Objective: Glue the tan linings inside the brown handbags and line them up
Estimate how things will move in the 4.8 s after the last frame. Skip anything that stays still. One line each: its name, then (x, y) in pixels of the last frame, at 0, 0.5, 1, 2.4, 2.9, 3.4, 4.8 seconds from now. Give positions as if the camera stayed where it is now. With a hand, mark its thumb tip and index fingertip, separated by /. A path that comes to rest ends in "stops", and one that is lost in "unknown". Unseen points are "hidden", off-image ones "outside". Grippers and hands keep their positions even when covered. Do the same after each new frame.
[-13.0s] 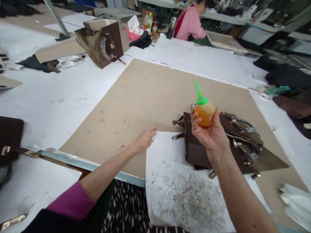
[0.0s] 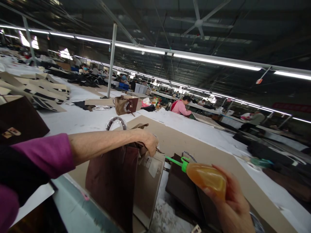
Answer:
glue squeeze bottle with green nozzle: (205, 179) (201, 180) (207, 181) (203, 203) (195, 221) (183, 231) (179, 224)
brown handbag with tan lining: (125, 181) (125, 181) (125, 184) (127, 184) (127, 185) (126, 185) (101, 226)
right hand: (203, 184)/(213, 167) (203, 185)/(210, 169) (205, 188)/(214, 171) (204, 210)/(209, 188) (195, 231)/(200, 206) outside/(187, 215) (178, 229)/(182, 209)

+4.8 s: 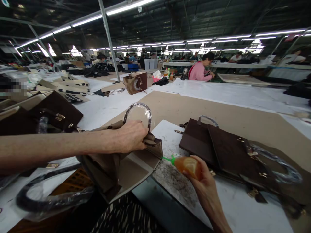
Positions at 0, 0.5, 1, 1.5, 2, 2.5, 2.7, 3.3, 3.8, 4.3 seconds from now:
glue squeeze bottle with green nozzle: (187, 166) (187, 159) (182, 155) (181, 163) (181, 167) (183, 169) (178, 171) (179, 171) (175, 182) (168, 193)
left hand: (143, 144)/(140, 138) (138, 152)/(136, 147) (137, 143)/(136, 140) (135, 147)/(133, 145) (134, 148)/(132, 145) stops
right hand: (185, 169)/(191, 157) (184, 160)/(192, 152) (180, 156)/(187, 148) (181, 163)/(187, 155) (181, 165)/(185, 159) (183, 168)/(188, 162) (178, 171)/(184, 162) (178, 171)/(185, 163) (175, 181)/(180, 170) (167, 195)/(172, 180)

